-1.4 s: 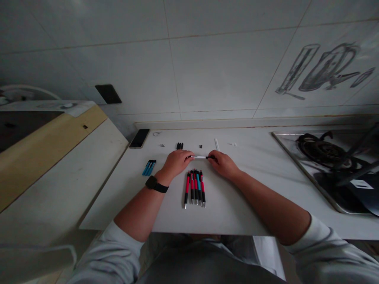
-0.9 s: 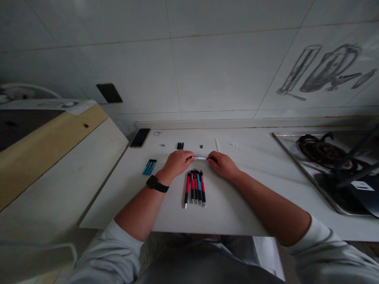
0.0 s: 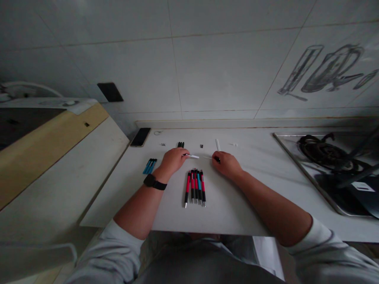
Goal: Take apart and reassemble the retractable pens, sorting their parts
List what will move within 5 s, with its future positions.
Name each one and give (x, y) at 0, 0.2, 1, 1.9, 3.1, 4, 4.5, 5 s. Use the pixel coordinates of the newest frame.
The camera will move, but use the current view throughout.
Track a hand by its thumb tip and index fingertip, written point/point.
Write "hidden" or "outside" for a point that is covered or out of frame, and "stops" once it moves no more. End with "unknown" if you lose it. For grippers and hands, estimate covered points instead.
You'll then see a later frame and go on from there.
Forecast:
white pen barrel: (191, 156) (192, 159) (180, 143) (161, 166) (155, 168) stops
black pen grip section: (217, 159) (216, 160) (216, 160) (217, 159) (219, 159) (206, 158) (199, 158) (194, 160)
thin white ink refill: (206, 156) (206, 160) (207, 159) (207, 158) (208, 155) (212, 146) (211, 153) (214, 151)
left hand: (188, 156)/(189, 156) (191, 158)/(192, 158) (175, 146)/(175, 144) (165, 159)/(163, 158) (158, 160)/(158, 160) (206, 163)/(206, 159) (199, 161)/(202, 159) (199, 161)/(201, 161)
right hand: (214, 160)/(213, 161) (214, 161)/(213, 162) (214, 161)/(213, 161) (214, 161)/(214, 162) (215, 159)/(213, 160) (209, 154)/(210, 155) (210, 153)/(211, 154) (212, 150)/(213, 152)

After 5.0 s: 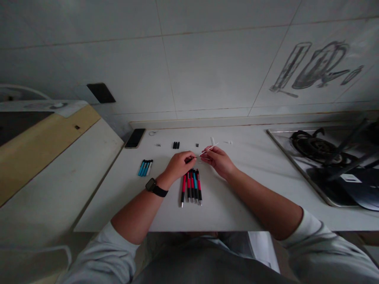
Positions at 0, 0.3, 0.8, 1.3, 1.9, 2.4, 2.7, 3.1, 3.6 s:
thin white ink refill: (208, 150) (221, 144) (216, 144) (214, 144) (213, 144) (212, 144) (212, 144) (212, 144) hidden
small pen spring: hidden hidden hidden hidden hidden hidden hidden (197, 159) (201, 143)
right hand: (207, 149)/(208, 151) (220, 143)/(220, 140) (219, 146)/(218, 144) (218, 147)/(216, 145) (217, 147)/(216, 146) (218, 149)/(216, 147) (217, 148)/(215, 145) (196, 157)/(197, 158) (202, 143)/(202, 144)

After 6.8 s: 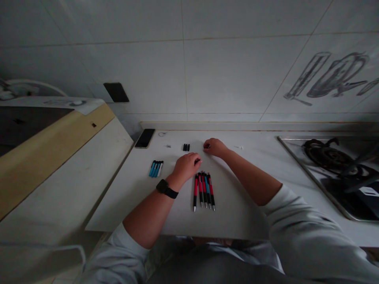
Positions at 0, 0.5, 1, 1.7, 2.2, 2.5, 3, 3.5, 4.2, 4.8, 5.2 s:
black pen grip section: (197, 161) (197, 161) (197, 162) (197, 162) (197, 161) (196, 161) (196, 161) (198, 162) (207, 158) stops
right hand: (205, 150)/(205, 148) (205, 151)/(204, 148) (205, 151)/(203, 148) (205, 151)/(202, 148) (212, 152)/(210, 148) (208, 151)/(205, 147) (208, 151)/(204, 148) (208, 161)/(207, 162) (211, 154)/(212, 163) (211, 155)/(209, 159) (209, 157)/(208, 156)

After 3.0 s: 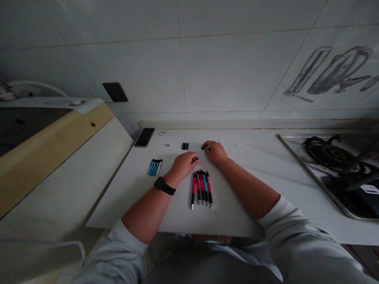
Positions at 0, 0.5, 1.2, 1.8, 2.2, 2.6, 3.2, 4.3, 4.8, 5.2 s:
black pen grip section: (195, 159) (197, 160) (205, 157) (205, 155) (205, 154) (206, 154) (204, 156) (206, 155) (207, 157) (193, 143)
silver pen tip: hidden hidden (201, 156) (200, 155) (199, 155) (195, 153) hidden hidden (171, 145) (171, 145)
left hand: (199, 162)/(198, 161) (201, 163)/(202, 158) (200, 156)/(199, 162) (199, 154)/(197, 161) (198, 155)/(197, 161) (194, 152)/(194, 159) (168, 143)/(170, 143) (170, 146)/(173, 141) (202, 163)/(211, 155) (193, 149)/(195, 140)
right hand: (207, 150)/(203, 147) (206, 159)/(205, 160) (209, 153)/(211, 161) (209, 153)/(208, 158) (208, 156)/(206, 154) (209, 156)/(208, 154) (208, 157)/(207, 156) (208, 156)/(208, 154) (208, 159)/(209, 148) (209, 154)/(210, 146)

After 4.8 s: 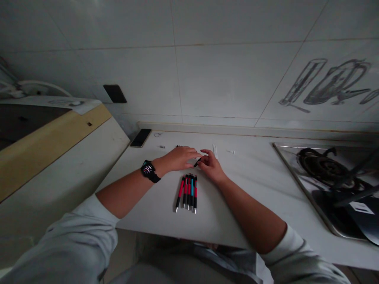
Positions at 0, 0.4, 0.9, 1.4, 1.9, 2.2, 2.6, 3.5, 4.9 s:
black pen grip section: (198, 162) (187, 146) (183, 149) stops
left hand: (193, 167)/(202, 159) (186, 152)/(189, 143) (181, 153)/(185, 147) (184, 154)/(185, 146) (184, 152)/(187, 149) (183, 157)/(187, 157) (185, 160)/(189, 160) (185, 161)/(189, 162) (190, 166)/(193, 167)
right hand: (199, 163)/(201, 152) (201, 159)/(202, 151) (201, 161)/(201, 153) (201, 161)/(201, 153) (201, 169)/(201, 170) (206, 162)/(204, 161) (242, 144)/(241, 145) (238, 153)/(237, 151) (199, 178)/(196, 176)

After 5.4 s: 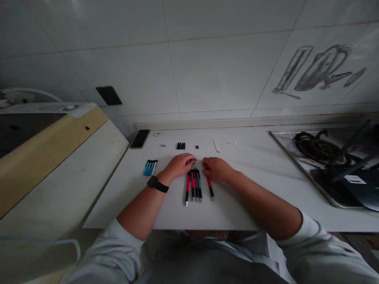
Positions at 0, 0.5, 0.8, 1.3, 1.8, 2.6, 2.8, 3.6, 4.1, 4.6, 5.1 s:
red pen with black grip: (210, 184) (203, 161) (201, 155) (200, 152) (198, 152) (199, 154) (199, 157) stops
left hand: (194, 162)/(197, 162) (198, 160)/(199, 160) (188, 152)/(188, 151) (186, 149)/(185, 152) (187, 152)/(187, 151) (191, 154)/(191, 153) (193, 158)/(193, 156) stops
right hand: (206, 170)/(204, 168) (200, 162)/(200, 154) (204, 157)/(203, 156) (206, 154)/(204, 154) (206, 154)/(203, 154) (204, 156)/(202, 158) (202, 158)/(200, 158) (204, 157)/(201, 157) (205, 157)/(203, 157) (204, 158)/(203, 158) (202, 160)/(202, 157)

